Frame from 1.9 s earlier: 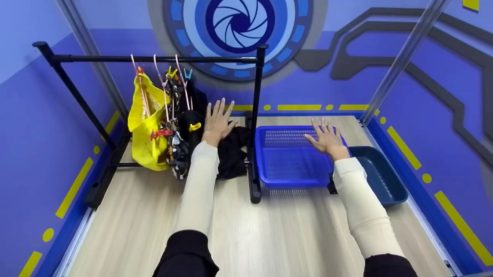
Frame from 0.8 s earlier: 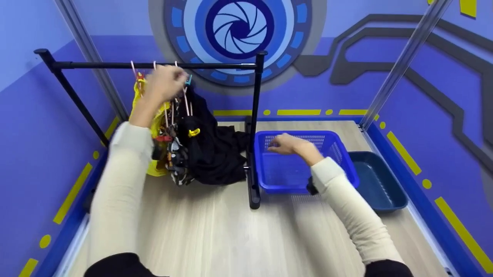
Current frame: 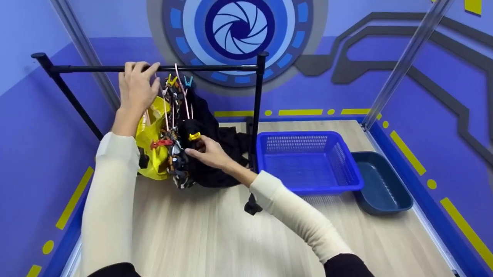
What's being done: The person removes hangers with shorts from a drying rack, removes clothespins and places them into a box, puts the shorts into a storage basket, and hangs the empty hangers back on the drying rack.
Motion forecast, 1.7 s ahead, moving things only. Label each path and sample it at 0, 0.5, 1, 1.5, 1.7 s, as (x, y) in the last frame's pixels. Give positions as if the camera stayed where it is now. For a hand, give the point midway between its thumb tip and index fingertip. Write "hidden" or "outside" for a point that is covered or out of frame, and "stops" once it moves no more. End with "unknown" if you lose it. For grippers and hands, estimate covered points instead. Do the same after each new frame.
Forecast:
black garment: (212, 146) (211, 152) (218, 150) (238, 146) (244, 143)
pink wire hanger: (186, 100) (186, 98) (197, 97) (214, 107) (229, 100)
yellow clothespin: (195, 136) (205, 133) (223, 126) (267, 116) (286, 106)
light blue clothespin: (188, 81) (181, 83) (182, 80) (178, 96) (182, 92)
left hand: (163, 74) (162, 74) (164, 79) (176, 97) (184, 95)
right hand: (193, 150) (202, 147) (219, 138) (265, 129) (282, 118)

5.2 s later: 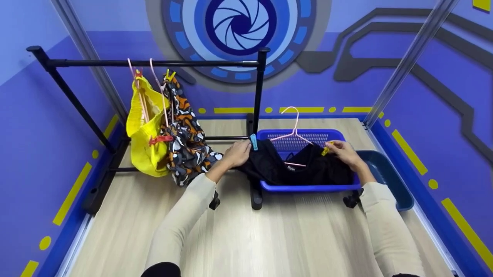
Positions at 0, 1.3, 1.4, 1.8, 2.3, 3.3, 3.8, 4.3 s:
pink wire hanger: (293, 145) (296, 147) (296, 147) (296, 147) (296, 147) (296, 148) (296, 148) (304, 148)
yellow clothespin: (327, 150) hidden hidden (383, 164) (383, 191) (382, 197) stops
right hand: (328, 147) (365, 138) (369, 140) (384, 168) (389, 195) (382, 176) (319, 143) (266, 147)

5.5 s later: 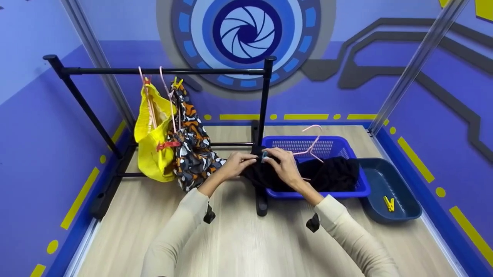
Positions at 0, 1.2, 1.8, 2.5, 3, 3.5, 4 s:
light blue clothespin: (265, 155) (313, 143) (373, 133) (380, 189) (383, 191) (386, 193) (386, 193)
left hand: (260, 162) (259, 163) (259, 162) (259, 162) (258, 161) (258, 164) (276, 163)
right hand: (266, 158) (315, 135) (376, 136) (388, 195) (384, 188) (340, 154) (319, 166)

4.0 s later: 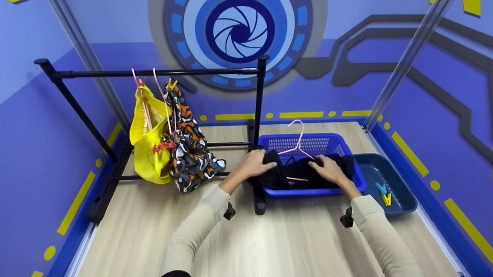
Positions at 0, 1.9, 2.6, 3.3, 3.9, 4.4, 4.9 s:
pink wire hanger: (297, 158) (308, 143) (314, 130) (315, 136) (329, 135) (355, 131) (361, 129)
left hand: (272, 161) (278, 153) (282, 141) (286, 144) (272, 137) (282, 143) (284, 176)
right hand: (315, 163) (349, 152) (336, 156) (340, 138) (365, 134) (393, 132) (397, 134)

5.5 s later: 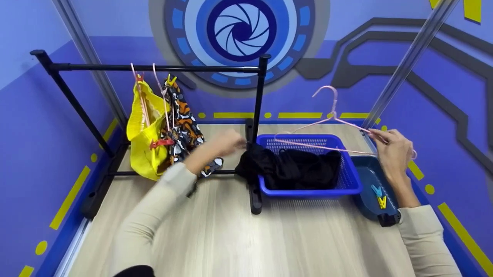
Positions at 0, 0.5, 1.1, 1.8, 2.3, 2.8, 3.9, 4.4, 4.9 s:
pink wire hanger: (335, 132) (302, 133) (260, 118) (222, 110) (210, 117) stops
left hand: (245, 149) (193, 73) (180, 69) (177, 71) (176, 73) (179, 73) (286, 181) (283, 177) (281, 142)
right hand: (372, 135) (341, 136) (290, 135) (237, 128) (220, 138) (255, 144) (315, 176) (309, 169) (325, 142)

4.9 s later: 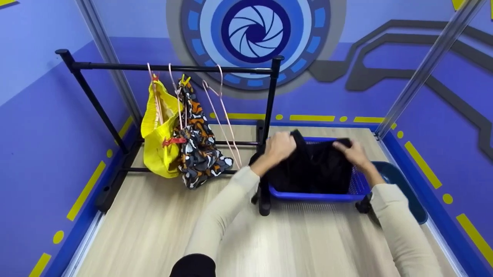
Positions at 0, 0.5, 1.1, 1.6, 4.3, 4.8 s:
black garment: (310, 165) (315, 154) (327, 133) (335, 110) hidden (306, 176)
left hand: (292, 144) (290, 124) (304, 81) (321, 69) unknown
right hand: (338, 145) (362, 119) (371, 100) (395, 80) unknown

